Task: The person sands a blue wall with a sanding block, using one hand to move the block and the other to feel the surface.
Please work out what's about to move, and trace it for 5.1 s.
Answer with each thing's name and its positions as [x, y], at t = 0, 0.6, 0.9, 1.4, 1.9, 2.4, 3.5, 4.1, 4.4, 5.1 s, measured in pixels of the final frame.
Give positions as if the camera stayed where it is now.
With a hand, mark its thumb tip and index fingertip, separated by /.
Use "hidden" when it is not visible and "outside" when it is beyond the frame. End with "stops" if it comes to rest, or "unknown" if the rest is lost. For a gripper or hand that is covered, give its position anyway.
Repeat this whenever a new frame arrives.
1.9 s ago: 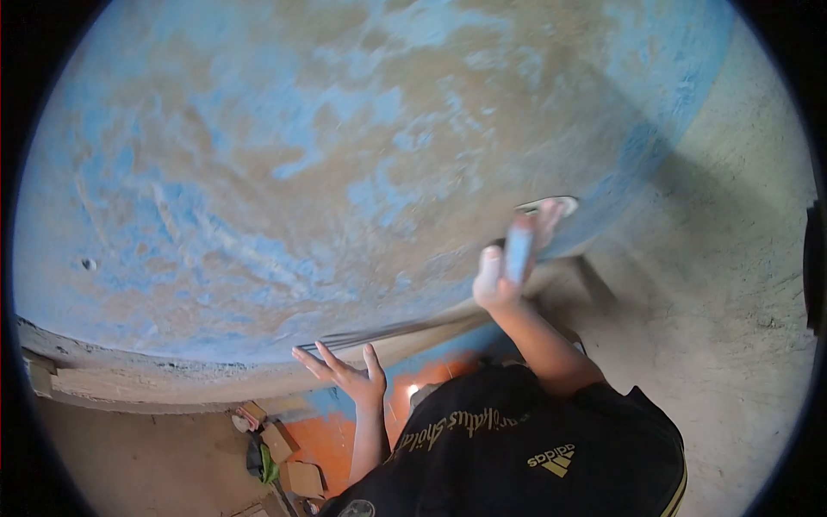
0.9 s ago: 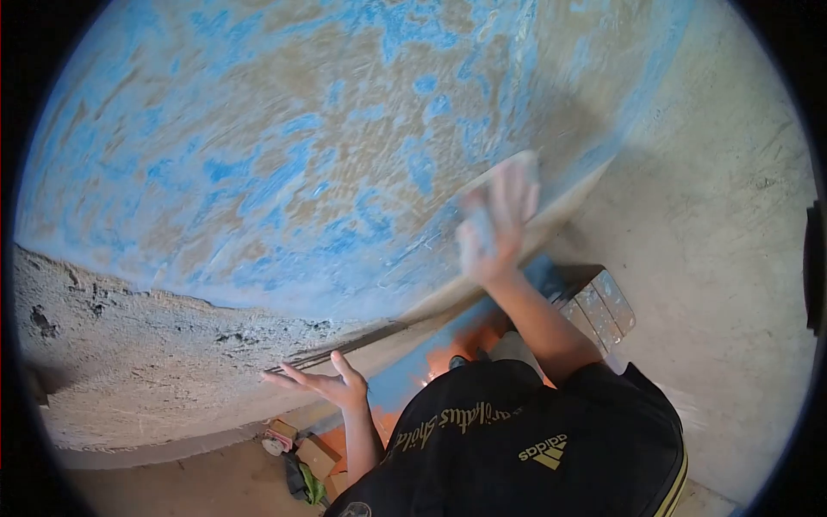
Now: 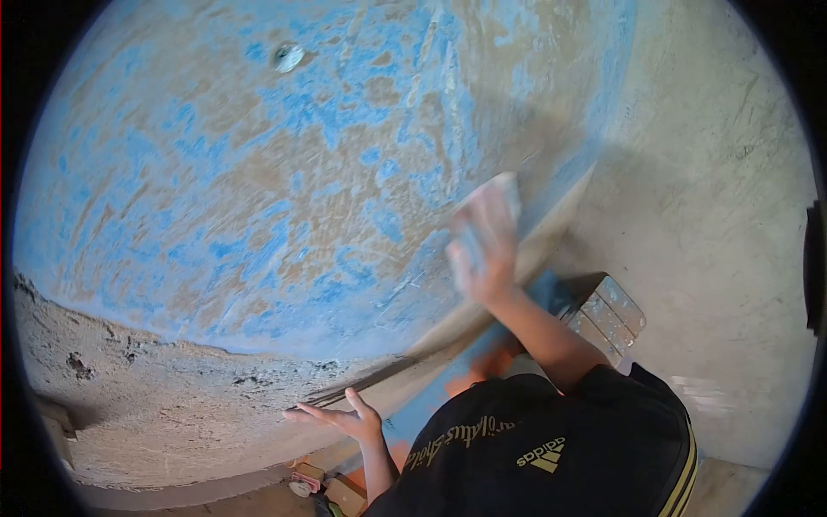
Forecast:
sanding block with sandpaper: [483, 220] [582, 111] [597, 84] [552, 117] [589, 61] [511, 111] [302, 231] [297, 238] [291, 233] [240, 282]
left hand: [347, 388]/[295, 403] [388, 347]/[330, 371] unknown
right hand: [457, 244]/[446, 219] [536, 124]/[544, 96] [573, 88]/[580, 63] [546, 131]/[546, 95] [571, 83]/[555, 56] [485, 151]/[464, 117] [319, 258]/[263, 265] [313, 276]/[264, 268] [303, 276]/[253, 270] [260, 310]/[217, 310]

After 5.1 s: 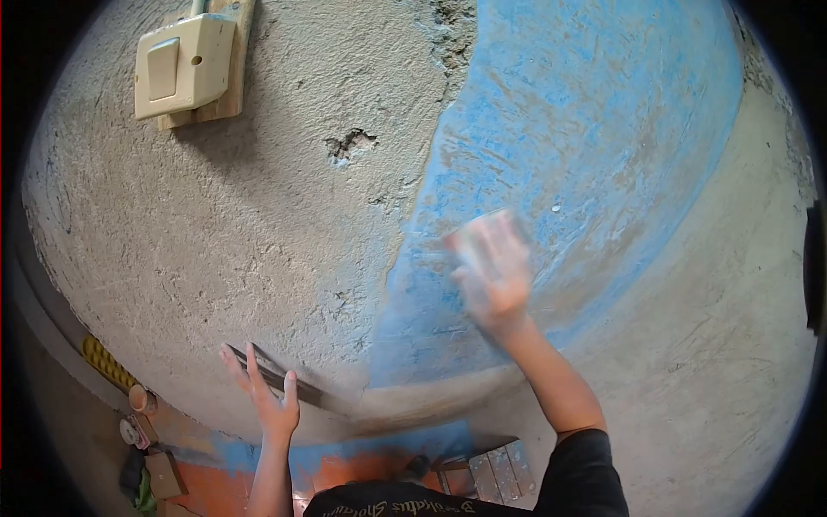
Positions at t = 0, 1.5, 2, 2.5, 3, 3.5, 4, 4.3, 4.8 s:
sanding block with sandpaper: [483, 251] [522, 227] [469, 273] [554, 148] [466, 254] [528, 190] [585, 193] [609, 220] [592, 270]
left hand: [289, 374]/[247, 344] [294, 378]/[252, 350] [296, 378]/[254, 350] [296, 377]/[254, 350] [296, 380]/[253, 351] [295, 382]/[256, 352] [296, 382]/[256, 353] [312, 384]/[267, 361] [415, 358]/[387, 334]
right hand: [460, 269]/[452, 248] [496, 250]/[487, 237] [472, 271]/[456, 260] [518, 175]/[516, 143] [473, 241]/[448, 239] [525, 191]/[511, 172] [543, 211]/[542, 194] [584, 224]/[597, 205] [592, 268]/[611, 252]

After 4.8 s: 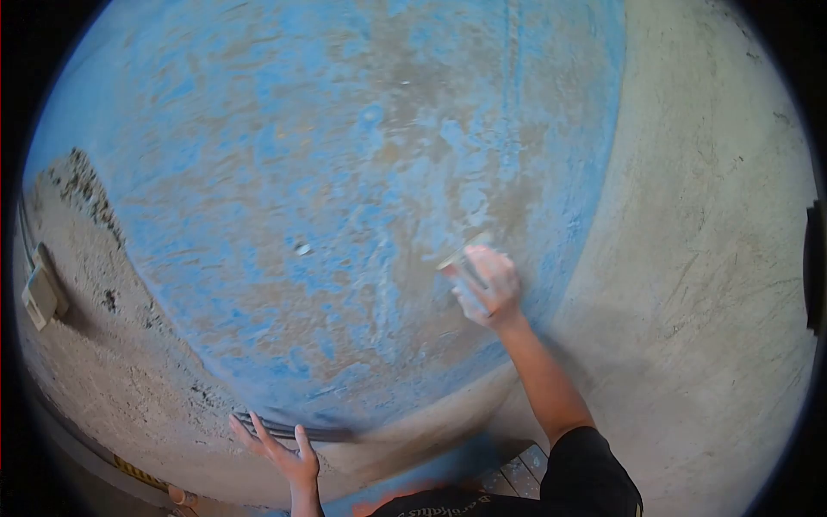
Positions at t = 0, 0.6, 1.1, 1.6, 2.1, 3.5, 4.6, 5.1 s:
sanding block with sandpaper: [468, 275] [494, 313] [531, 311] [498, 329] [471, 351] [360, 382] [484, 318] [514, 300]
left hand: [294, 426]/[250, 411] [362, 387]/[316, 381] [378, 391]/[337, 382] [389, 392]/[350, 380] [288, 434]/[240, 432] [258, 439]/[212, 427] [292, 421]/[251, 417] [354, 405]/[307, 407]
right hand: [472, 271]/[483, 242] [484, 321]/[485, 299] [502, 321]/[518, 300] [472, 341]/[489, 319] [442, 360]/[461, 339] [355, 389]/[359, 365] [480, 330]/[484, 305] [506, 317]/[505, 294]

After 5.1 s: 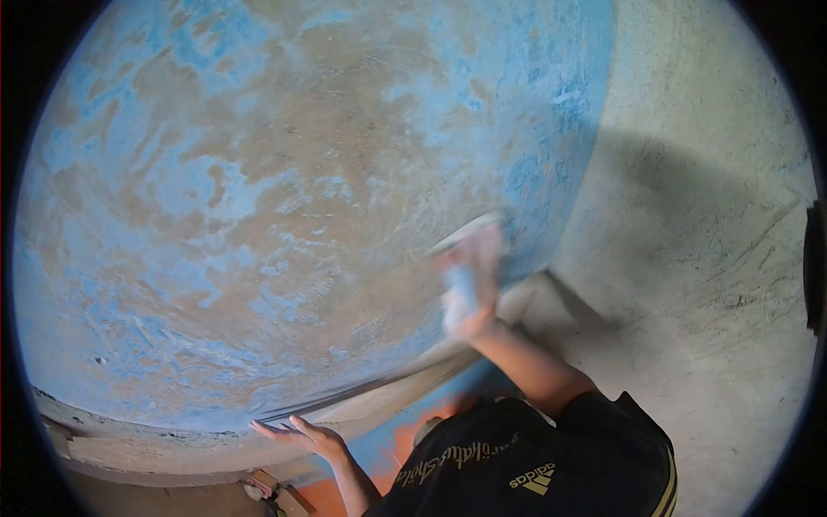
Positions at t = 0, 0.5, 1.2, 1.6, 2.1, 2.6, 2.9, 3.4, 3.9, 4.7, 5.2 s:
sanding block with sandpaper: [467, 257] [534, 222] [480, 254] [452, 274] [306, 368] [320, 370] [352, 358] [311, 353] [435, 248] [415, 247] [469, 184]
right hand: [451, 291]/[448, 247] [494, 250]/[502, 209] [462, 274]/[473, 229] [407, 302]/[422, 259] [317, 370]/[299, 345] [293, 386]/[288, 360] [316, 370]/[314, 345] [321, 360]/[314, 328] [382, 283]/[383, 247] [427, 243]/[407, 216] [416, 232]/[404, 200]

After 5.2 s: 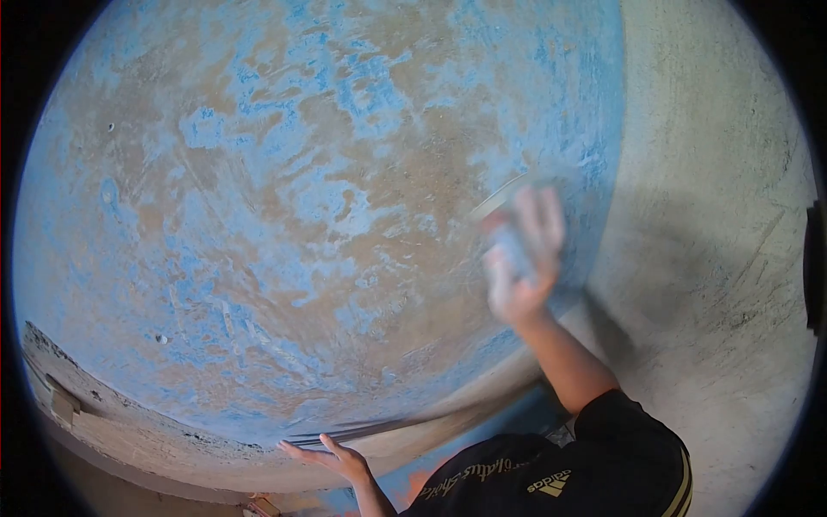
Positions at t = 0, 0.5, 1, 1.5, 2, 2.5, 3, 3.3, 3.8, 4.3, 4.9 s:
sanding block with sandpaper: [518, 229] [487, 257] [438, 249] [392, 288] [385, 281] [390, 258] [390, 275] [398, 266] [486, 159] [389, 280] [380, 267]
right hand: [477, 264]/[471, 238] [485, 253]/[484, 228] [425, 267]/[425, 227] [385, 306]/[379, 265] [375, 292]/[370, 245] [377, 273]/[364, 232] [407, 265]/[379, 240] [399, 277]/[362, 263] [429, 205]/[388, 187] [401, 268]/[366, 248] [392, 262]/[357, 242]

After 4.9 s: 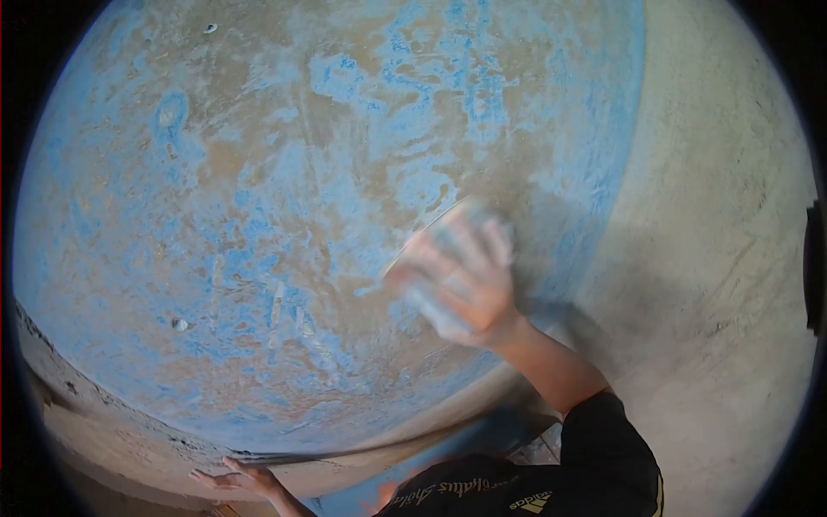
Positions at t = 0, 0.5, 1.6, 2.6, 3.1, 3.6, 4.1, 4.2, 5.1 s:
sanding block with sandpaper: [445, 262] [496, 248] [397, 330] [391, 313] [557, 166] [456, 178] [394, 302] [426, 162] [40, 223]
right hand: [453, 260]/[427, 236] [473, 259]/[483, 219] [372, 344]/[364, 310] [416, 290]/[392, 265] [493, 201]/[484, 162] [463, 206]/[430, 186] [399, 281]/[354, 295] [409, 200]/[365, 172] [94, 281]/[48, 292]

